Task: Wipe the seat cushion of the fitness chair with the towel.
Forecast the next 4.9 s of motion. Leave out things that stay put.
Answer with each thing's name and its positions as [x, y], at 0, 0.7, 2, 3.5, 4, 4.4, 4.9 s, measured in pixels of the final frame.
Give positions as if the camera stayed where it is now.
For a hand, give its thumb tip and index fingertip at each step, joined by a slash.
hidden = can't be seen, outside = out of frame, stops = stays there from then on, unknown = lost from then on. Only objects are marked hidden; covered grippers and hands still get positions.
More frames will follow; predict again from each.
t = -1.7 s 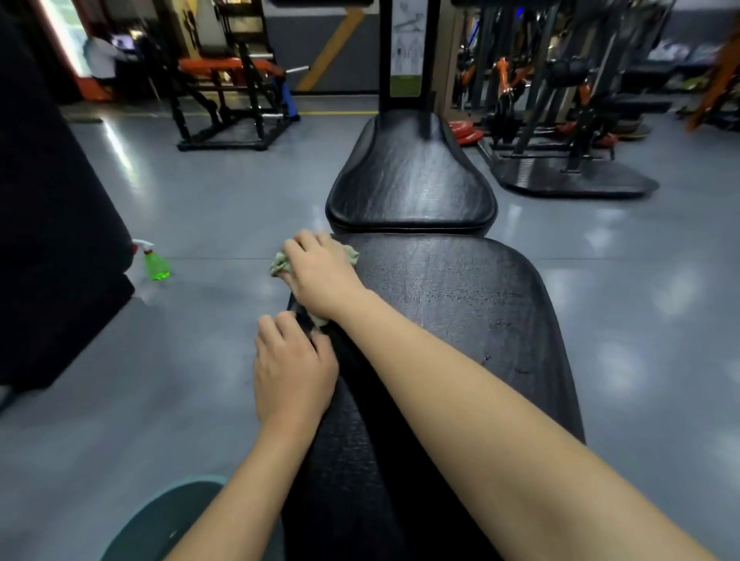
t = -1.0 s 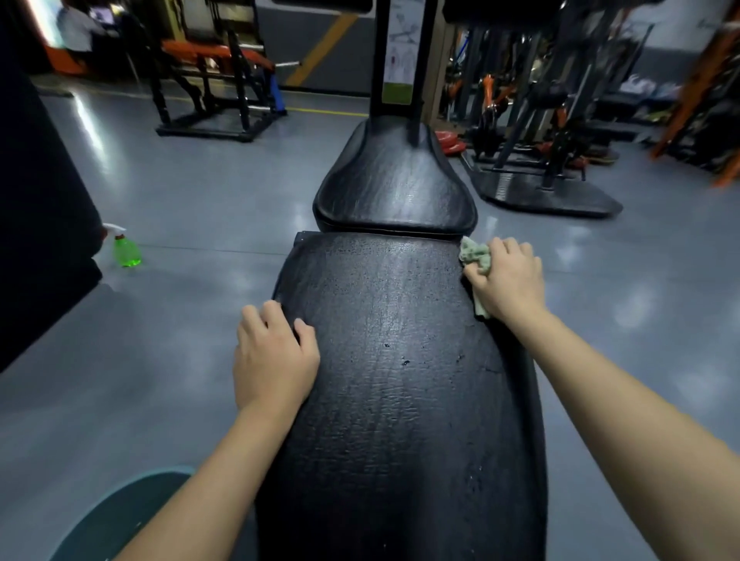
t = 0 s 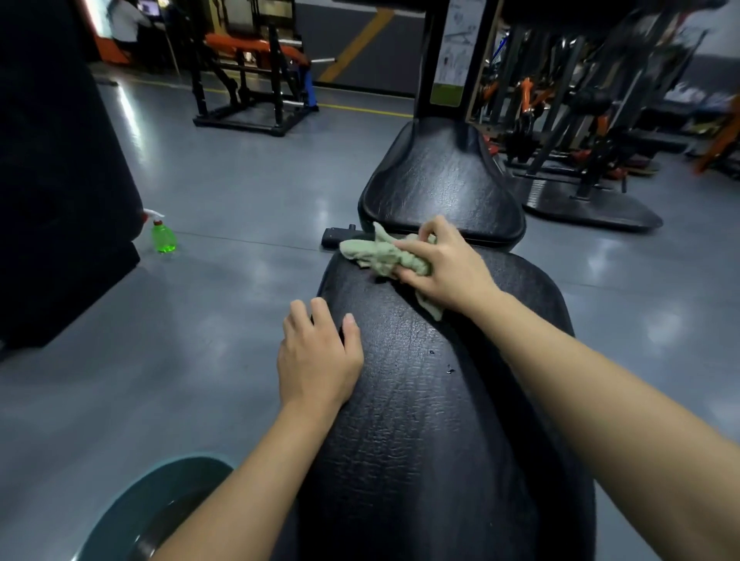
light green towel: [390, 258] [416, 257] [462, 277] [501, 298] [371, 272] [396, 292] [484, 295]
left hand: [348, 318]/[326, 319] [345, 331]/[328, 323] [341, 332]/[325, 320] [336, 331]/[322, 317] [332, 333]/[319, 299] [337, 334]/[325, 318] [342, 335]/[325, 317]
right hand: [395, 271]/[395, 248] [409, 253]/[429, 247] [447, 267]/[475, 273] [493, 298]/[512, 297] [367, 273]/[386, 268] [393, 292]/[409, 287] [478, 292]/[498, 292]

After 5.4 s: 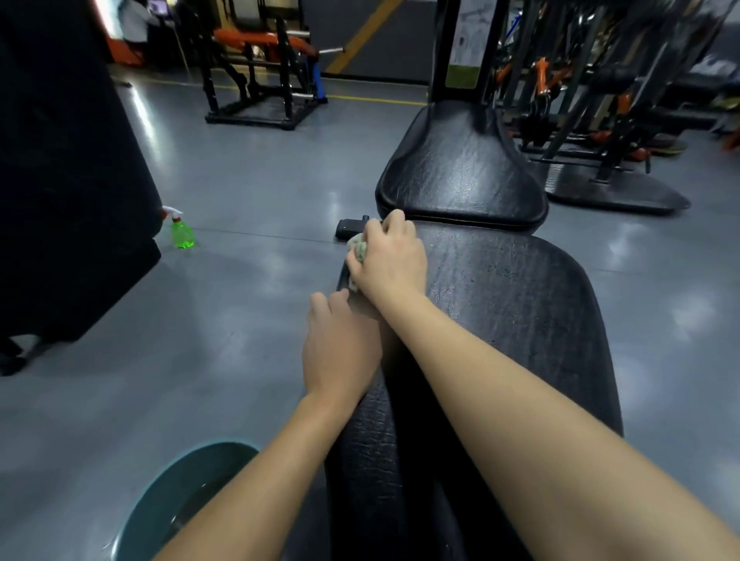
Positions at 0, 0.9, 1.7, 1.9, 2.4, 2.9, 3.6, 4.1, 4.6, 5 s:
light green towel: [360, 250] [487, 297] [513, 304] [569, 314] [534, 312] [442, 314] [442, 294] [585, 325] [414, 304] [578, 338]
left hand: [361, 319]/[344, 298] [366, 320]/[342, 296] [364, 339]/[327, 318] [362, 339]/[328, 322] [360, 338]/[324, 318] [365, 342]/[322, 313] [357, 340]/[326, 317] stops
right hand: [354, 256]/[375, 245] [482, 291]/[502, 291] [514, 315]/[524, 302] [572, 321]/[585, 315] [549, 324]/[555, 298] [436, 340]/[440, 310] [444, 319]/[445, 293] [582, 345]/[588, 321] [412, 317]/[406, 294] [570, 357]/[565, 338]

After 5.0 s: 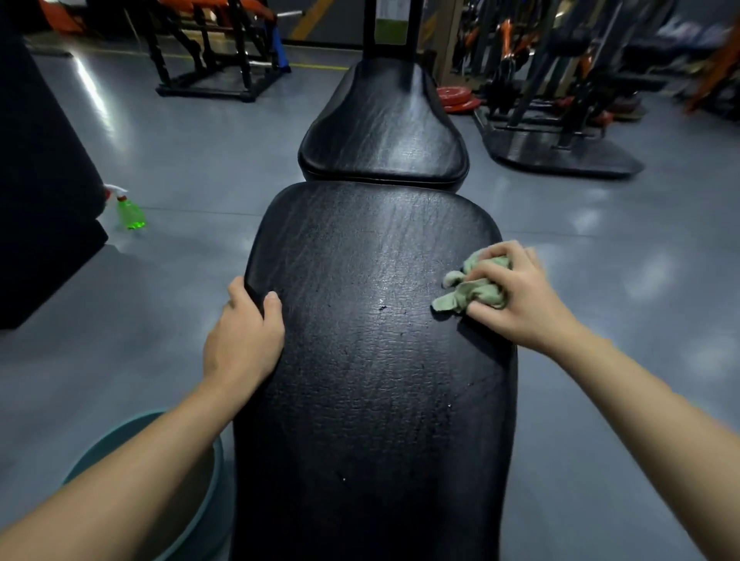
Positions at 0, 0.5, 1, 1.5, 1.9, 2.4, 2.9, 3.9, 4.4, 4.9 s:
light green towel: [478, 286] [349, 291] [450, 287] [297, 290] [342, 293] [341, 295] [316, 304] [276, 308] [476, 302] [298, 297]
left hand: [268, 294]/[241, 285] [268, 294]/[243, 283] [271, 278]/[236, 287] [273, 311]/[254, 289] [276, 352]/[244, 263] [278, 350]/[243, 260] [266, 369]/[261, 262] [240, 374]/[234, 261] [293, 286]/[285, 249] [181, 310]/[202, 281]
right hand: [468, 303]/[469, 286] [340, 303]/[345, 285] [442, 305]/[444, 285] [294, 308]/[289, 293] [336, 314]/[335, 294] [336, 306]/[333, 289] [321, 329]/[309, 308] [277, 323]/[278, 307] [468, 310]/[486, 301] [294, 300]/[308, 293]

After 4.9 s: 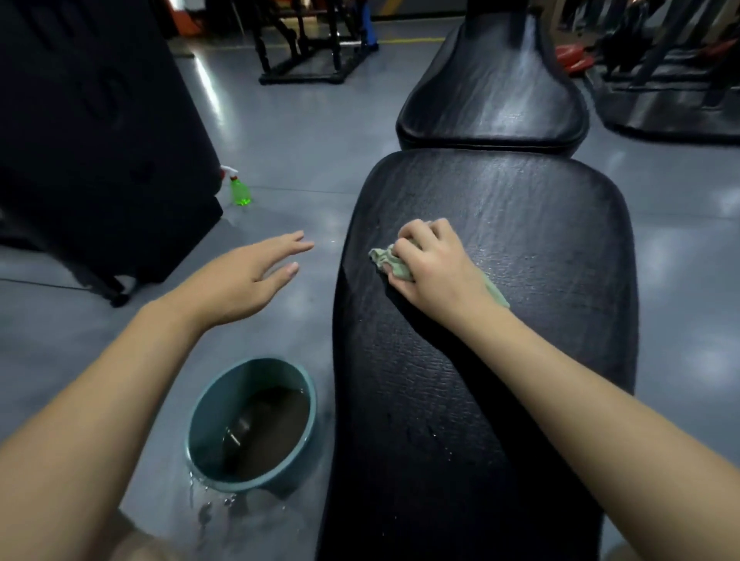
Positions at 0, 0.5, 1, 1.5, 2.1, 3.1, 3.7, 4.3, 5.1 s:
light green towel: [395, 261] [413, 281] [589, 301] [377, 271] [526, 297] [534, 283] [437, 283] [548, 294] [515, 296]
left hand: [296, 265]/[312, 241] [355, 254]/[365, 224] [377, 237]/[378, 200] [375, 242]/[375, 198] [384, 242]/[395, 213] [379, 244]/[389, 225] [377, 243]/[389, 225] [376, 244]/[386, 226] [370, 244]/[387, 231]
right hand: [391, 264]/[405, 258] [414, 308]/[411, 287] [574, 322]/[588, 293] [382, 286]/[385, 259] [517, 317]/[519, 292] [519, 301]/[530, 279] [430, 302]/[435, 283] [537, 298]/[547, 285] [515, 318]/[502, 296]

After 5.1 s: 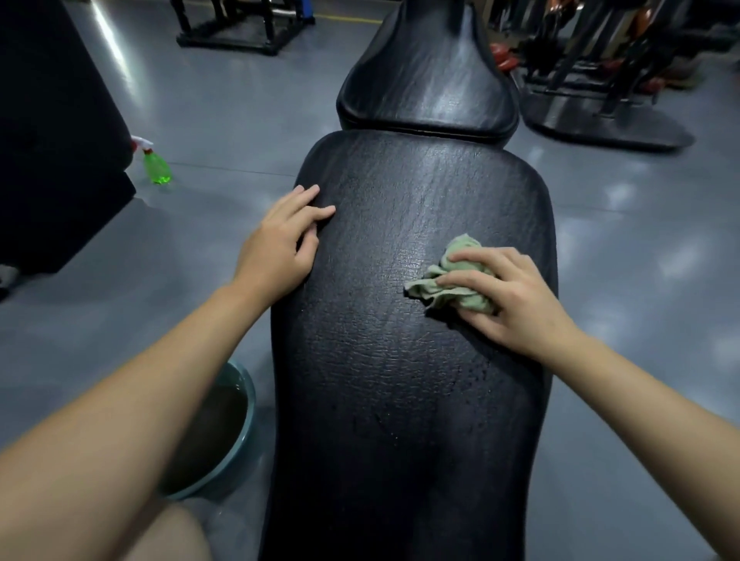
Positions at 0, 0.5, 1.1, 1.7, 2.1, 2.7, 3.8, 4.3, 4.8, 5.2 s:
light green towel: [456, 281] [311, 265] [448, 274] [334, 283] [435, 285] [357, 295] [415, 284] [444, 261] [393, 280] [489, 300]
left hand: [310, 228]/[328, 215] [300, 237]/[329, 209] [329, 235]/[334, 210] [320, 238]/[330, 214] [325, 239]/[338, 209] [319, 238]/[336, 215] [319, 230]/[334, 216] [314, 228]/[330, 213] [317, 226]/[322, 194] [322, 226]/[323, 191]
right hand: [455, 302]/[443, 281] [318, 294]/[307, 277] [444, 294]/[439, 280] [344, 308]/[328, 291] [427, 314]/[424, 292] [352, 326]/[347, 301] [407, 310]/[413, 287] [430, 276]/[437, 264] [385, 301]/[391, 282] [474, 311]/[480, 302]

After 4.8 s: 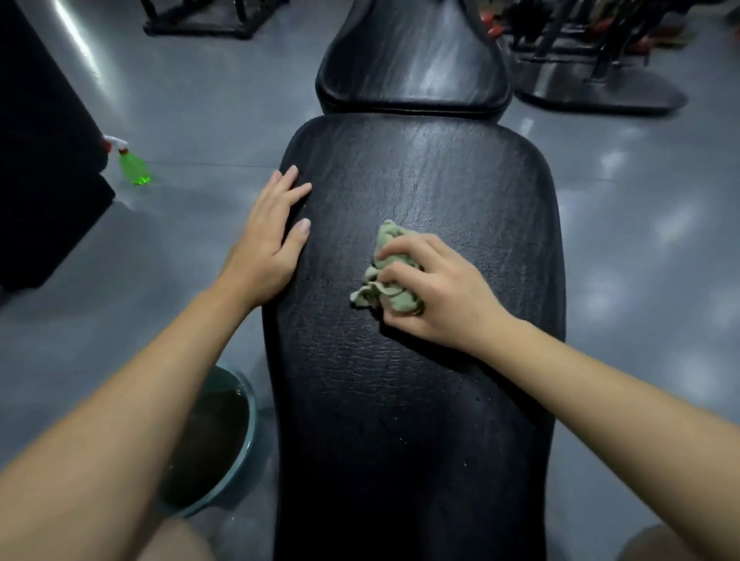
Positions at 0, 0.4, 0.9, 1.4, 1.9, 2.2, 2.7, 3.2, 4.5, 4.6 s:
light green towel: [390, 275] [494, 289] [292, 313] [504, 318] [285, 320] [392, 314] [417, 318] [335, 314] [467, 323] [501, 332]
left hand: [304, 222]/[306, 187] [309, 222]/[308, 183] [307, 221]/[306, 187] [342, 236]/[334, 197] [313, 226]/[328, 201] [331, 231]/[331, 201] [326, 230]/[327, 202] [319, 230]/[325, 208] [319, 239]/[317, 222] [322, 240]/[320, 220]
right hand: [383, 299]/[388, 278] [479, 302]/[485, 291] [289, 340]/[284, 318] [489, 329]/[495, 320] [286, 333]/[285, 311] [386, 342]/[384, 319] [401, 338]/[408, 321] [331, 337]/[330, 317] [453, 346]/[458, 329] [487, 348]/[494, 336]

